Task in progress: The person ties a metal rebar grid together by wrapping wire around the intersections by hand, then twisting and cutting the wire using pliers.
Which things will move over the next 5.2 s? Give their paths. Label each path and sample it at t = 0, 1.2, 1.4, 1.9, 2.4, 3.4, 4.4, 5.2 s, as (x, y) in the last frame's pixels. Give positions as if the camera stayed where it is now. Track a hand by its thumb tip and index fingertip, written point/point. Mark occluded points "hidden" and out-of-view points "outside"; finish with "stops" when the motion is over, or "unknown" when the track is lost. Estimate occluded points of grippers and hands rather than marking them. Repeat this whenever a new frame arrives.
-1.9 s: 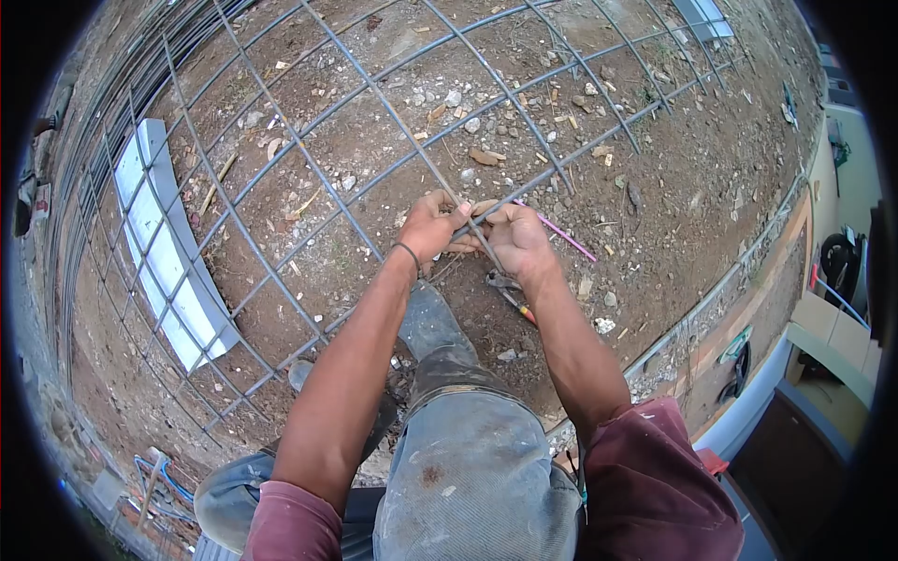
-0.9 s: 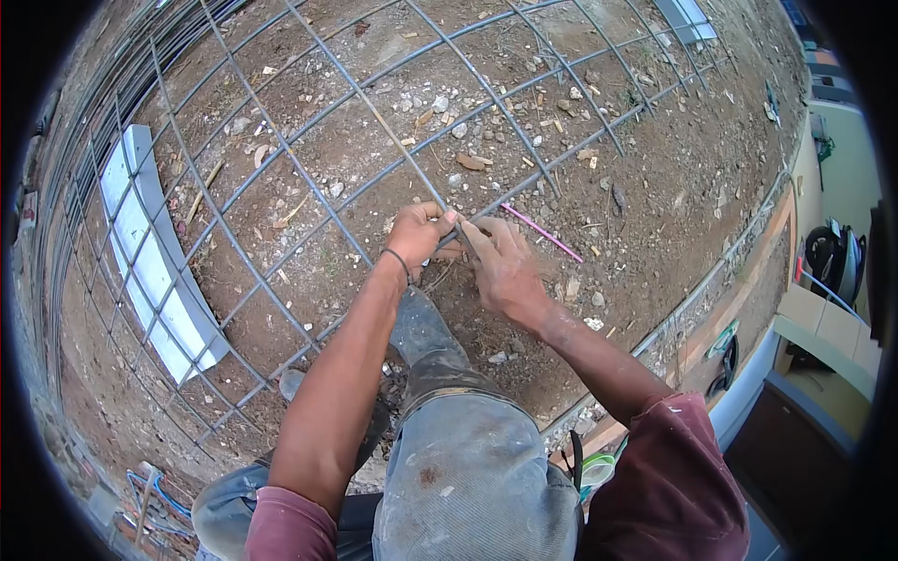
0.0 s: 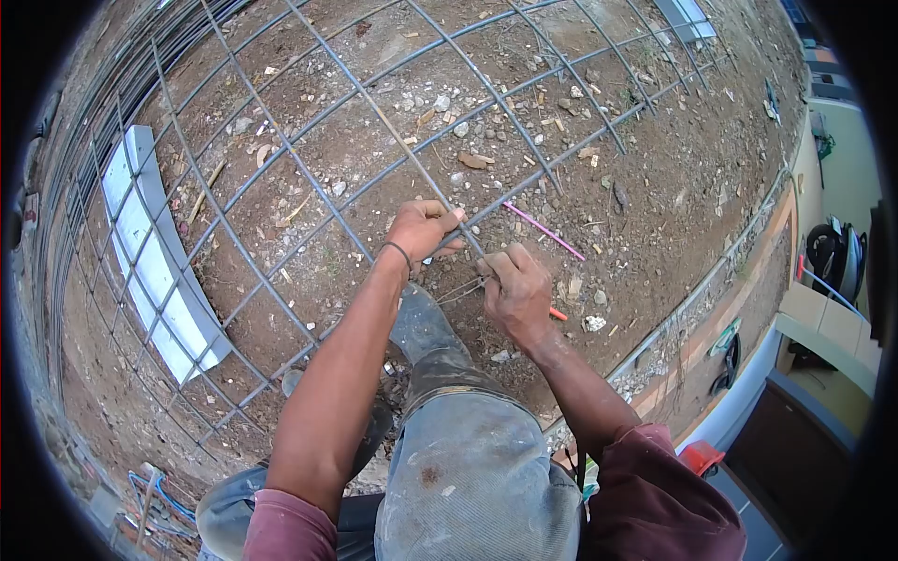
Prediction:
pliers with red and yellow handles: (539, 304) (539, 304) (539, 304) (539, 304) (539, 304) (516, 326) (441, 237) (446, 218)
thin tie wire: (466, 286) (469, 250) (464, 225) (456, 224) (464, 224) stops
right hand: (489, 265)/(491, 264) (486, 264)/(494, 267) (489, 227)/(480, 211) (472, 241)/(472, 228) (482, 228)/(485, 227) (540, 338)/(543, 317) (546, 235)/(536, 192) (535, 200)/(549, 185)

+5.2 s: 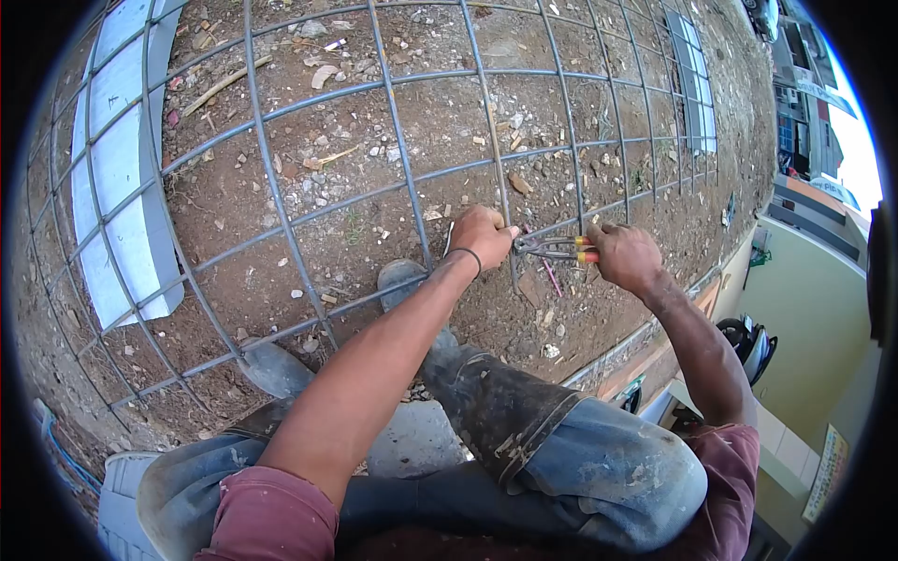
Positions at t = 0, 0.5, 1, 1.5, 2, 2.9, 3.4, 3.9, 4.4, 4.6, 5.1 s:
pliers with red and yellow handles: (567, 248) (571, 240) (556, 274) (566, 277) (586, 242) (595, 263) (579, 307) (569, 334) (574, 362) (650, 313) (619, 307)
left hand: (510, 227)/(500, 237) (514, 229)/(502, 238) (513, 221)/(503, 229) (517, 200)/(504, 237) (517, 220)/(501, 229) (511, 208)/(501, 229) (520, 211)/(504, 236) (521, 211)/(532, 219) (435, 144)/(447, 164) (314, 104)/(348, 128) (433, 305)/(432, 310)
right hand: (589, 248)/(599, 239) (588, 235)/(592, 225) (594, 300)/(586, 257) (576, 280)/(588, 306) (596, 249)/(597, 213) (591, 279)/(598, 262) (550, 313)/(546, 337) (520, 350)/(525, 360) (499, 366)/(475, 359) (547, 300)/(547, 297) (542, 314)/(549, 304)

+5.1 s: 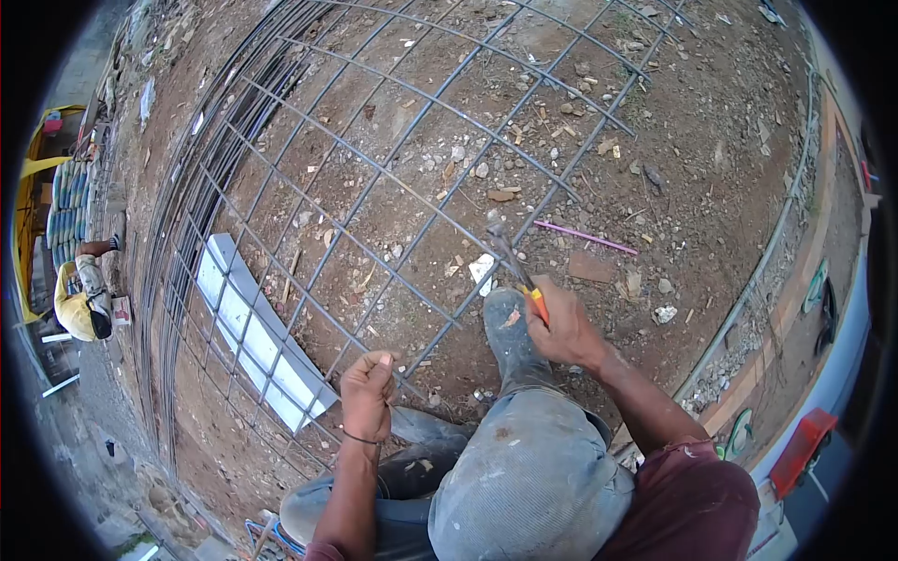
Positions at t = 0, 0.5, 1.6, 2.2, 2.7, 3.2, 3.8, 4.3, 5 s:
pliers with red and yellow handles: (523, 282) (484, 310) (581, 182) (610, 237) (611, 241) (626, 234) (515, 281) stops
thin tie wire: (391, 367) (397, 370) (397, 367) (389, 335) (373, 338) (368, 345) stops
left hand: (386, 353)/(396, 356) (387, 356)/(399, 360) (385, 353)/(398, 357) (381, 331)/(400, 318) (365, 336)/(385, 322) (362, 340)/(381, 327) stops
right hand: (528, 311)/(534, 297) (504, 337)/(515, 321) (592, 217)/(600, 206) (594, 259)/(606, 242) (599, 270)/(622, 252) (617, 265)/(629, 253) (511, 325)/(520, 300) (512, 325)/(536, 314) (523, 315)/(546, 304)

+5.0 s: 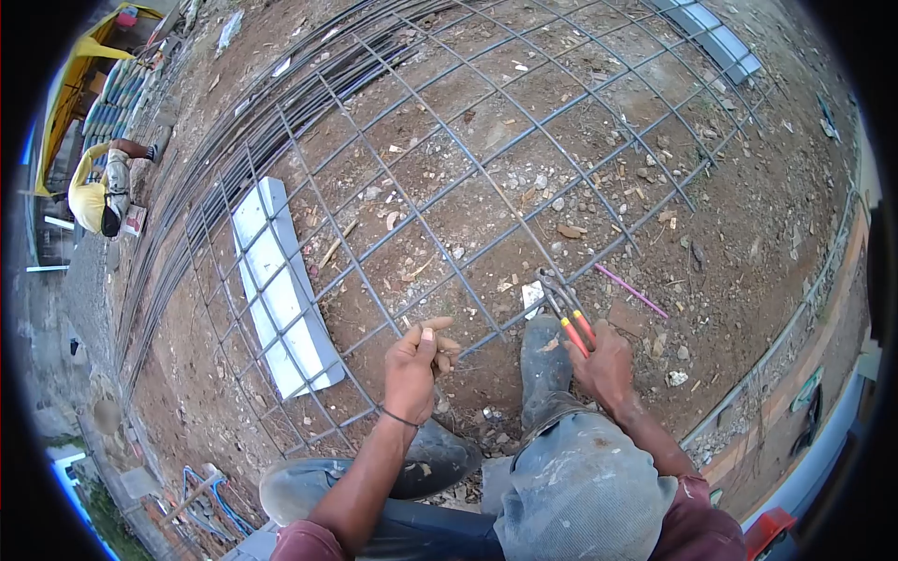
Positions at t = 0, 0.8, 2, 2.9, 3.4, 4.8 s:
pliers with red and yellow handles: (567, 311) (572, 311) (586, 330) stops
thin tie wire: (432, 331) (433, 335) (447, 334) (480, 381) (521, 279) (523, 219)
left hand: (430, 326)/(449, 320) (431, 328)/(450, 322) (442, 329)/(457, 317) (433, 295)/(455, 299) (499, 226)/(491, 216) (503, 229)/(515, 212)
right hand: (572, 341)/(595, 337) (575, 341)/(596, 341) (620, 347)/(634, 323) (556, 333)/(533, 315) (550, 294)/(546, 302) (538, 227)/(542, 226)

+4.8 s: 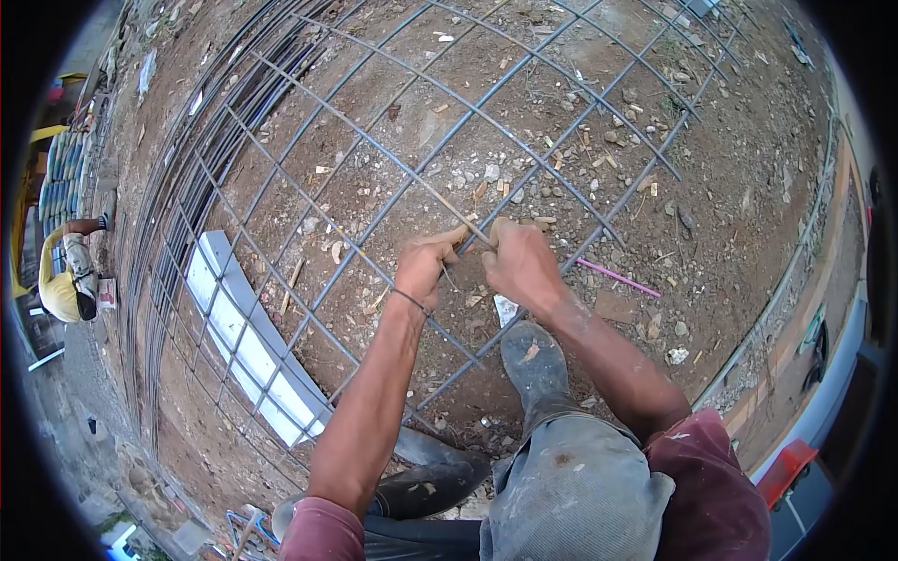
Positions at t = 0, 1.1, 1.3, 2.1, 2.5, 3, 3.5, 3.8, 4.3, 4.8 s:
thin tie wire: (474, 236) (478, 232) (480, 234) (477, 230) (475, 228) (475, 230) (479, 241) (476, 237) (477, 212) (487, 235)
left hand: (453, 253)/(465, 224) (471, 215)/(475, 231) (472, 215)/(475, 230) (468, 212)/(472, 226) (465, 212)/(473, 219) (464, 211)/(475, 219) (466, 211)/(478, 221) (472, 212)/(480, 221) (479, 225)/(484, 224) (480, 225)/(484, 225)
right hand: (494, 246)/(499, 242) (505, 218)/(499, 229) (500, 221)/(499, 228) (494, 214)/(490, 212) (483, 194)/(477, 207) (474, 214)/(475, 221) (483, 253)/(482, 260) (478, 254)/(470, 259) (474, 184)/(475, 188) (507, 241)/(503, 243)

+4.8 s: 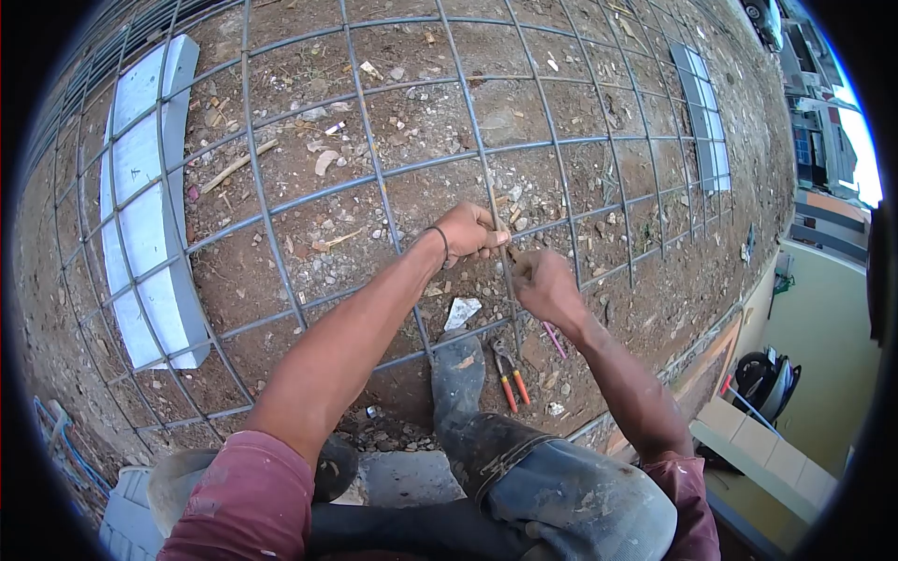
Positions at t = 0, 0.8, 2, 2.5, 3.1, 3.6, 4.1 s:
pliers with red and yellow handles: (509, 374) (508, 371) (558, 258) (546, 251) (540, 276) (544, 266) (537, 264)
left hand: (507, 236)/(505, 236) (504, 225)/(504, 236) (503, 218)/(494, 230) (503, 218)/(493, 232) (501, 217)/(491, 232) (501, 216)/(493, 228) (481, 208)/(478, 206)
right hand: (530, 266)/(523, 264) (504, 393)/(523, 377) (576, 266)/(587, 217) (578, 249)/(591, 232) (562, 302)/(581, 306) (573, 303)/(592, 289) (573, 267)/(592, 260)

